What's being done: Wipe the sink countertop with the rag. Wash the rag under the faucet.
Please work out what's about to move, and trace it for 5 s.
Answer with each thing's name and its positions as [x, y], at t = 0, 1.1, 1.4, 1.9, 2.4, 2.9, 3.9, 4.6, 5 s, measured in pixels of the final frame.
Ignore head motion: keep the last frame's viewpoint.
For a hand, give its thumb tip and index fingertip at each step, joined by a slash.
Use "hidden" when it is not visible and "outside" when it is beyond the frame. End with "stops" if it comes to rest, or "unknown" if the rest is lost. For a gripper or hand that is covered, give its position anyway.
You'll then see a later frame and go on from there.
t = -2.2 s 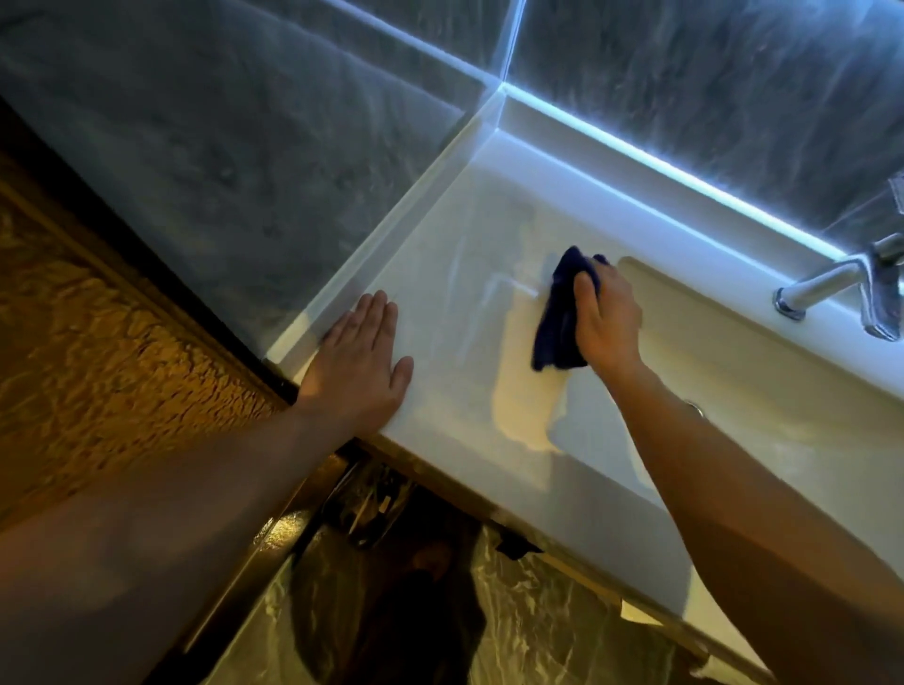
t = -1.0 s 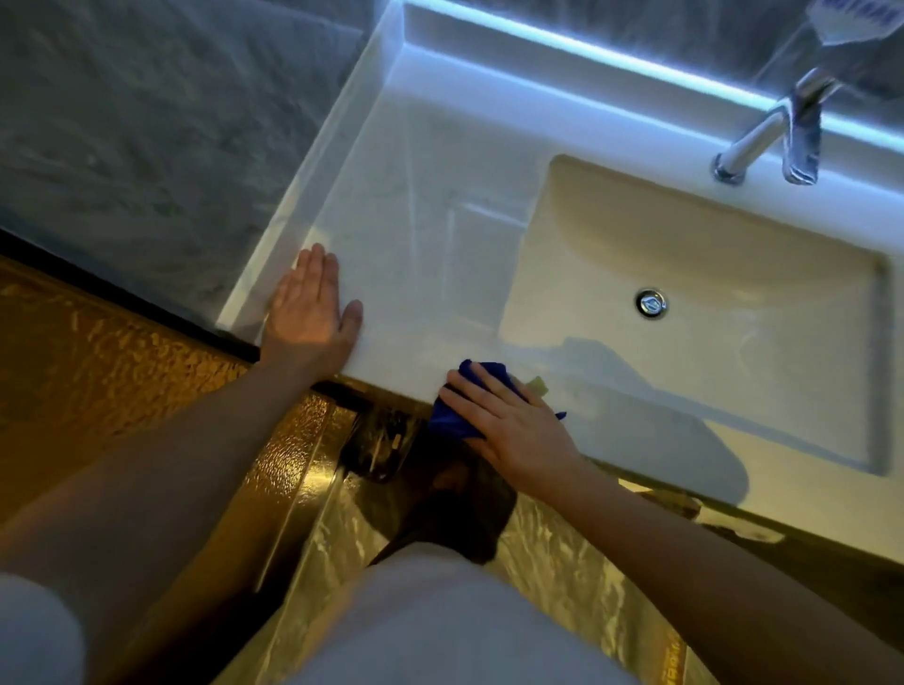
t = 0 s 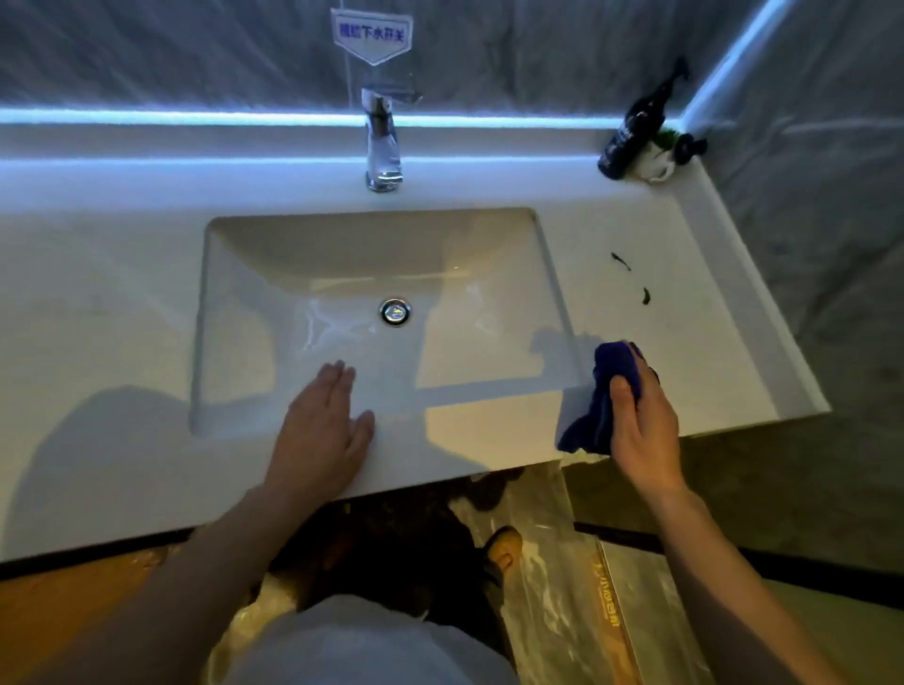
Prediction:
dark blue rag: [605, 400] [618, 257] [627, 328] [613, 442] [696, 322] [636, 283] [623, 408] [417, 265] [395, 254]
left hand: [366, 414]/[346, 380] [523, 391]/[495, 385] [526, 388]/[499, 382] [533, 392]/[504, 392] [519, 400]/[495, 399] [524, 391]/[498, 388] [522, 384]/[503, 384] [395, 247]/[406, 260] [358, 234]/[370, 237]
right hand: [619, 378]/[614, 354] [613, 261]/[589, 244] [624, 346]/[601, 316] [612, 466]/[589, 436] [701, 296]/[692, 278] [621, 286]/[613, 262] [616, 385]/[602, 373] [434, 232]/[402, 233] [427, 210]/[410, 224]

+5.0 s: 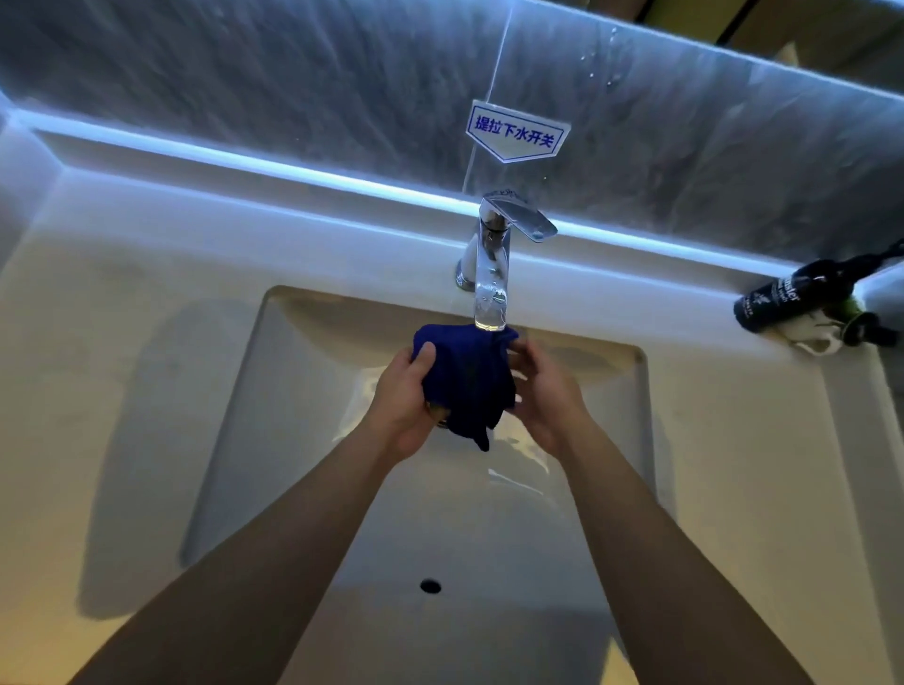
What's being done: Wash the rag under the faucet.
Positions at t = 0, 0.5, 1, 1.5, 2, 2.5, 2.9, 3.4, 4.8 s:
dark blue rag: [468, 379] [459, 378] [454, 403] [460, 394] [461, 390] [455, 406] [463, 399] [456, 424] [468, 419]
left hand: [432, 347]/[444, 345] [423, 354]/[435, 343] [450, 376]/[445, 367] [445, 345]/[458, 368] [470, 356]/[461, 372] [441, 344]/[436, 377] [458, 400]/[468, 373] [449, 339]/[453, 374] [473, 349]/[470, 369]
right hand: [520, 339]/[495, 346] [559, 214]/[524, 238] [475, 377]/[469, 379] [484, 368]/[471, 374] [473, 357]/[448, 375] [451, 367]/[449, 386] [484, 376]/[471, 374] [451, 354]/[439, 384] [449, 356]/[441, 368]

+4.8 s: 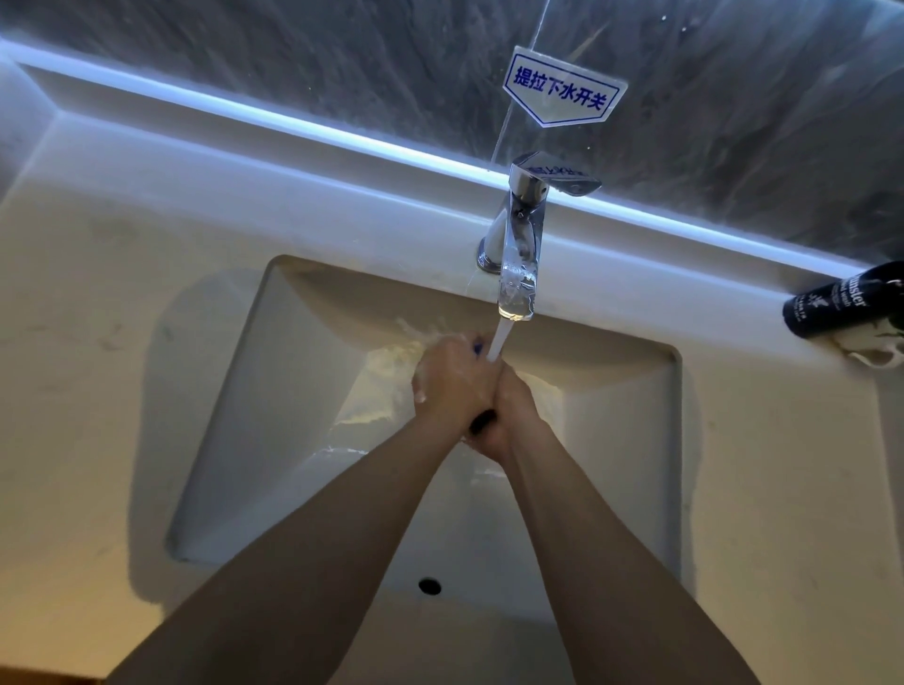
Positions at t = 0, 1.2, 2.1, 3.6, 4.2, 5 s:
dark blue rag: [482, 412] [480, 419] hidden [484, 422] [497, 400] [483, 396]
left hand: [491, 337]/[486, 359] [489, 328]/[488, 354] [502, 348]/[493, 366] [477, 336]/[475, 378] [496, 368]/[491, 382] [463, 346]/[455, 377]
right hand: [465, 343]/[455, 355] [469, 355]/[469, 367] [474, 341]/[464, 357] [484, 344]/[464, 365] [505, 347]/[480, 362] [502, 390]/[511, 359]

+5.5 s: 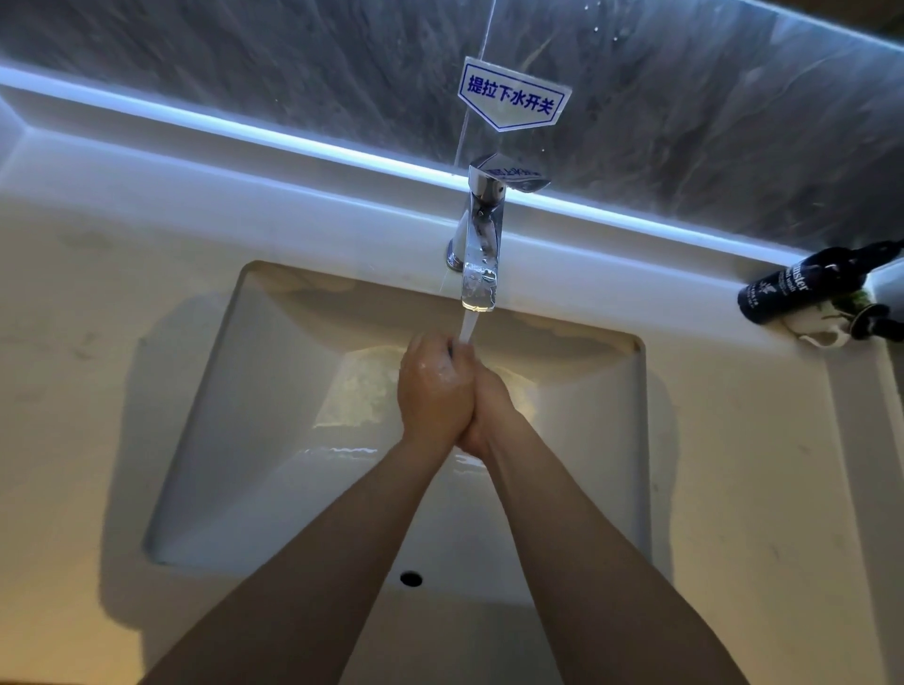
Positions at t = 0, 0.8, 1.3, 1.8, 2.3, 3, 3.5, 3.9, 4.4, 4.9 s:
dark blue rag: [462, 389] [471, 389] [455, 414] [461, 395] [462, 396] [462, 397] [452, 403] [463, 395] [451, 416] [467, 382]
left hand: [460, 342]/[458, 364] [496, 379]/[478, 360] [452, 337]/[453, 348] [466, 372]/[461, 380] [473, 334]/[461, 363] [473, 384]/[466, 368] [436, 329]/[440, 371] [465, 372]/[456, 360] [441, 323]/[442, 363] [474, 379]/[464, 369]
right hand: [448, 349]/[437, 361] [471, 370]/[461, 369] [449, 364]/[448, 368] [490, 367]/[501, 338] [454, 346]/[440, 355] [474, 346]/[448, 360] [452, 354]/[440, 366] [472, 351]/[458, 357] [435, 354]/[428, 361] [470, 346]/[446, 363]

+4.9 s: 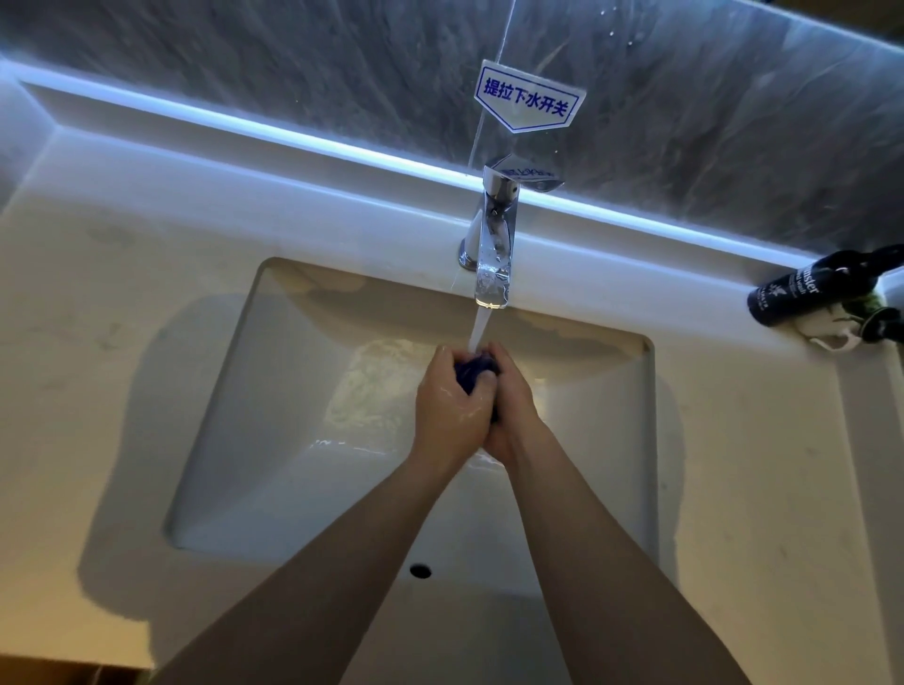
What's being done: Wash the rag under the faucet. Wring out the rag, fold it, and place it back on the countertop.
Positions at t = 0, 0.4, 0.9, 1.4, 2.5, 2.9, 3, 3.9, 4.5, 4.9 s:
dark blue rag: [477, 379] [466, 412] [475, 378] [464, 410] [458, 378] [473, 359] [470, 423] [464, 379] [468, 401] [480, 412]
left hand: [485, 376]/[476, 365] [462, 327]/[459, 358] [487, 360]/[469, 354] [459, 328]/[457, 359] [442, 319]/[443, 357] [486, 337]/[480, 358] [474, 330]/[474, 358] [465, 344]/[476, 350] [448, 346]/[491, 374] [465, 367]/[504, 399]
right hand: [481, 344]/[457, 360] [457, 338]/[446, 359] [483, 338]/[470, 349] [465, 347]/[455, 358] [471, 353]/[472, 360] [476, 340]/[461, 353] [470, 339]/[451, 352] [535, 235]/[559, 170] [471, 376]/[472, 354] [480, 377]/[469, 373]

